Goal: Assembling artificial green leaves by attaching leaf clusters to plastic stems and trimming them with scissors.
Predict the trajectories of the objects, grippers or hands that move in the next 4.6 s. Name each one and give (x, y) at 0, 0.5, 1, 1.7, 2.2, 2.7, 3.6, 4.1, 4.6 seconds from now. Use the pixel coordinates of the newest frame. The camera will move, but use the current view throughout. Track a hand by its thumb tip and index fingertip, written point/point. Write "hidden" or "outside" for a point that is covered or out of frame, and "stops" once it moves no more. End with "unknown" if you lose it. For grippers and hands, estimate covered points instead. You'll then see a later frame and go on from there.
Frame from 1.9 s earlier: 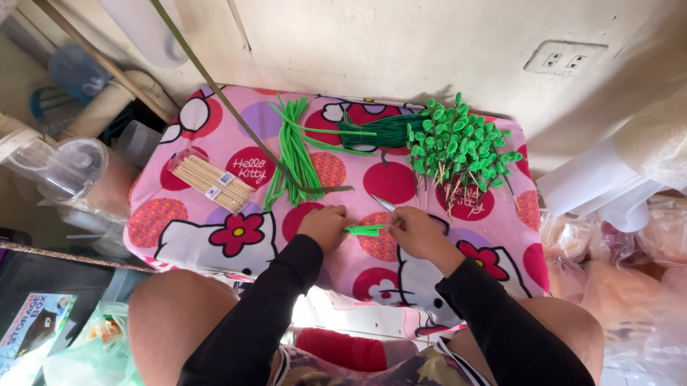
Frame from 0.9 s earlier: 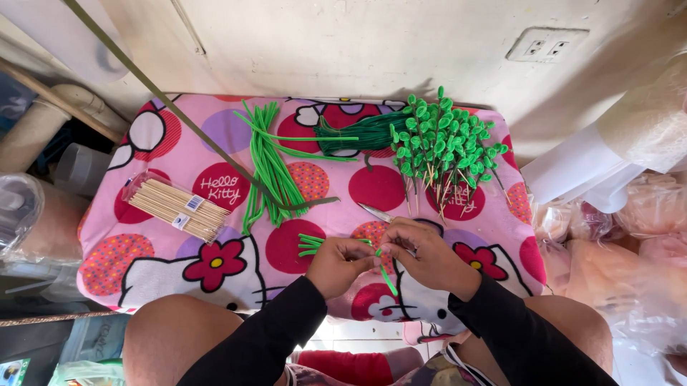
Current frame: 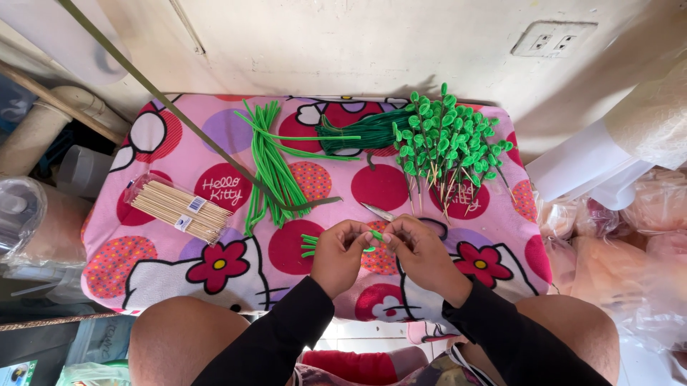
short green pipe cleaner: (377, 235) (375, 243) (396, 256) (384, 258) (382, 252) (383, 255) (382, 251) stops
left hand: (372, 234)/(375, 233) (367, 233)/(368, 239) (375, 260)/(373, 272) (377, 258)/(376, 261) (377, 256)/(380, 248) (374, 256)/(376, 259) (372, 249)/(373, 248) (369, 258)/(372, 259) (372, 253)/(375, 254)
right hand: (385, 235)/(384, 242) (386, 243)/(387, 247) (383, 259)/(385, 258) (389, 256)/(386, 262) (393, 251)/(391, 256) (390, 253)/(388, 260) (386, 252)/(383, 248) (381, 245)/(382, 248) (381, 261)/(377, 256)

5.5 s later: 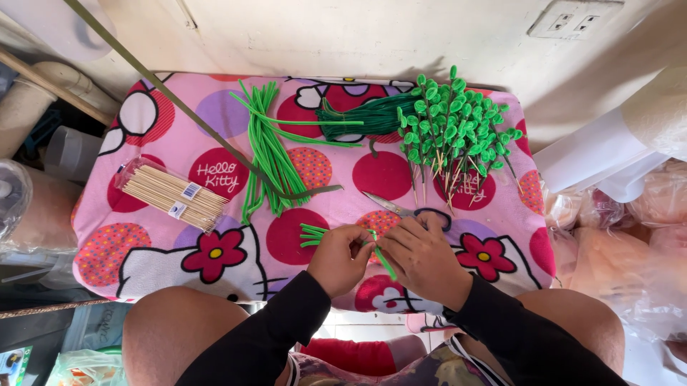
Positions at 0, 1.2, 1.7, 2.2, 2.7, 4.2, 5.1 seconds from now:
short green pipe cleaner: (382, 258) (387, 241) (386, 249) (389, 223) (384, 226) (390, 230) (393, 246)
left hand: (372, 248)/(372, 249) (371, 257)/(376, 255) (359, 246)/(363, 245) (391, 234)/(386, 216) (385, 230)/(382, 221) (387, 233)/(387, 229) (381, 252)/(379, 250)
right hand: (378, 247)/(383, 249) (384, 258)/(381, 257) (372, 253)/(372, 256) (387, 227)/(384, 221) (381, 231)/(377, 228) (389, 238)/(388, 232) (390, 251)/(392, 253)

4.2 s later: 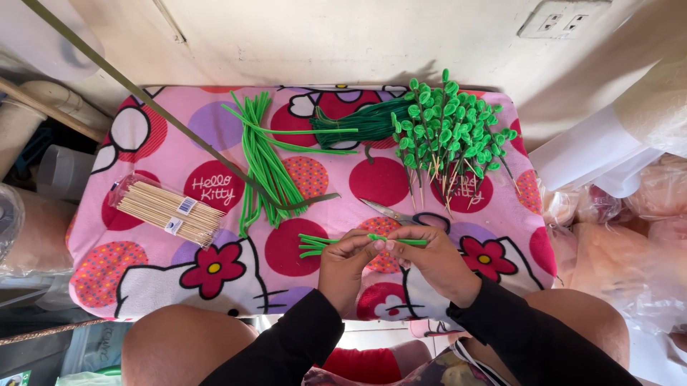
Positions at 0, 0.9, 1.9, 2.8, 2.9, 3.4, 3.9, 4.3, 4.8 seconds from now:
short green pipe cleaner: (386, 239) (390, 255) (387, 253) (382, 261) (382, 261) (380, 263) (373, 257) (386, 262) (388, 257)
left hand: (384, 242)/(384, 238) (379, 260)/(377, 259) (382, 262)/(388, 261) (378, 270)/(384, 268) (381, 270)/(383, 268) (377, 269)/(383, 266) (362, 263)/(367, 260) (378, 269)/(384, 264) (389, 265)/(393, 261)
right hand: (386, 247)/(385, 241) (387, 260)/(389, 262) (393, 246)/(388, 250) (391, 259)/(383, 254) (391, 259)/(385, 250) (390, 261)/(385, 265) (392, 256)/(378, 244) (391, 265)/(392, 269) (396, 252)/(391, 243)

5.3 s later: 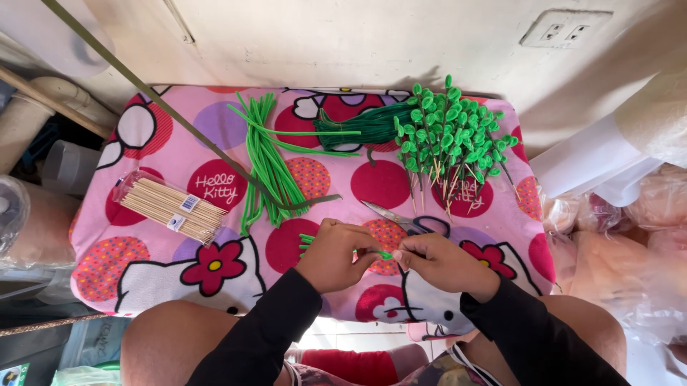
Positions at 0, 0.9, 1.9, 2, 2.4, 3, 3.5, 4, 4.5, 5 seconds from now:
short green pipe cleaner: (385, 255) (385, 276) stops
short green pipe cleaner: hidden (351, 234) (379, 293) (380, 293) (399, 274) (379, 241) (373, 242) (374, 250) stops
left hand: (375, 257)/(381, 257) (327, 233)/(328, 228) (385, 265)/(387, 261) (385, 266)/(388, 261) (380, 253)/(384, 253) (373, 239)/(374, 238) (364, 227)/(368, 228) (366, 251)/(372, 249) (374, 247)/(376, 237) (366, 249)/(369, 248)
right hand: (399, 253)/(403, 270) (377, 234)/(375, 230) (387, 256)/(383, 252) (388, 256)/(388, 253) (396, 246)/(394, 246) (386, 245)/(382, 242) (383, 243)/(378, 243) (378, 256)/(375, 261) (382, 252)/(377, 250) (385, 248)/(379, 245)

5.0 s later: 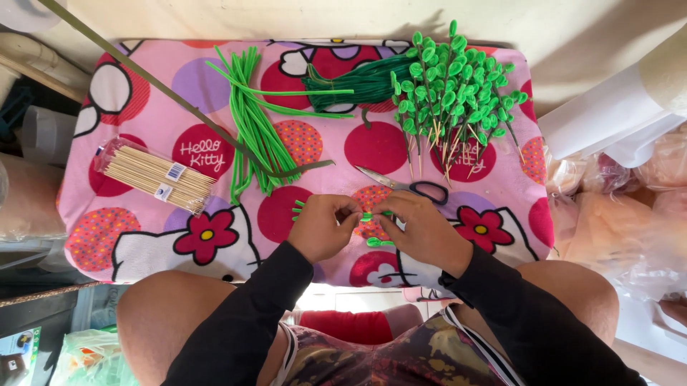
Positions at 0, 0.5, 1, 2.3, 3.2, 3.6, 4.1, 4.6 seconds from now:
short green pipe cleaner: (370, 217) (371, 198) (369, 240) (391, 203) (388, 208) (393, 201) (385, 207) (380, 217)
left hand: (359, 218)/(362, 217) (362, 229)/(366, 229) (364, 224)/(370, 224) (375, 221)/(374, 217) (372, 227)/(373, 222) (367, 202)/(371, 197) (373, 211)/(373, 209) (372, 218)/(374, 218)
right hand: (378, 217)/(372, 215) (370, 216)/(371, 218) (373, 221)/(372, 232) (379, 222)/(379, 225) (382, 219)/(385, 221) (385, 206)/(379, 210) (377, 209)/(370, 217) (382, 217)/(376, 216)

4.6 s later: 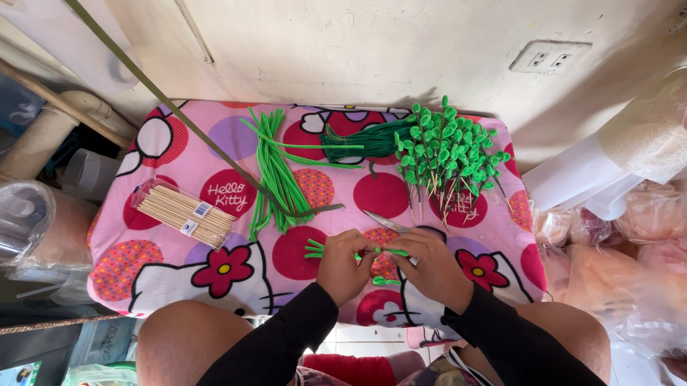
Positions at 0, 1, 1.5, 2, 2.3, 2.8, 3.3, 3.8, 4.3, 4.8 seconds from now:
short green pipe cleaner: (386, 252) (388, 245) (386, 261) (381, 258) (375, 258) (374, 263) (381, 268) (378, 260) stops
left hand: (379, 254)/(381, 253) (379, 249)/(379, 245) (379, 264)/(380, 263) (378, 265)/(379, 262) (376, 267)/(377, 263) (377, 275)/(377, 271) (379, 273)/(378, 271) (372, 268)/(376, 267) stops
right hand: (388, 252)/(383, 250) (378, 247)/(380, 250) (391, 253)/(387, 254) (391, 255)/(383, 259) (384, 264)/(377, 261) (382, 266)/(376, 263) (384, 267)/(392, 273) (379, 263)/(375, 262) (384, 260)/(374, 254) (382, 263)/(385, 265)

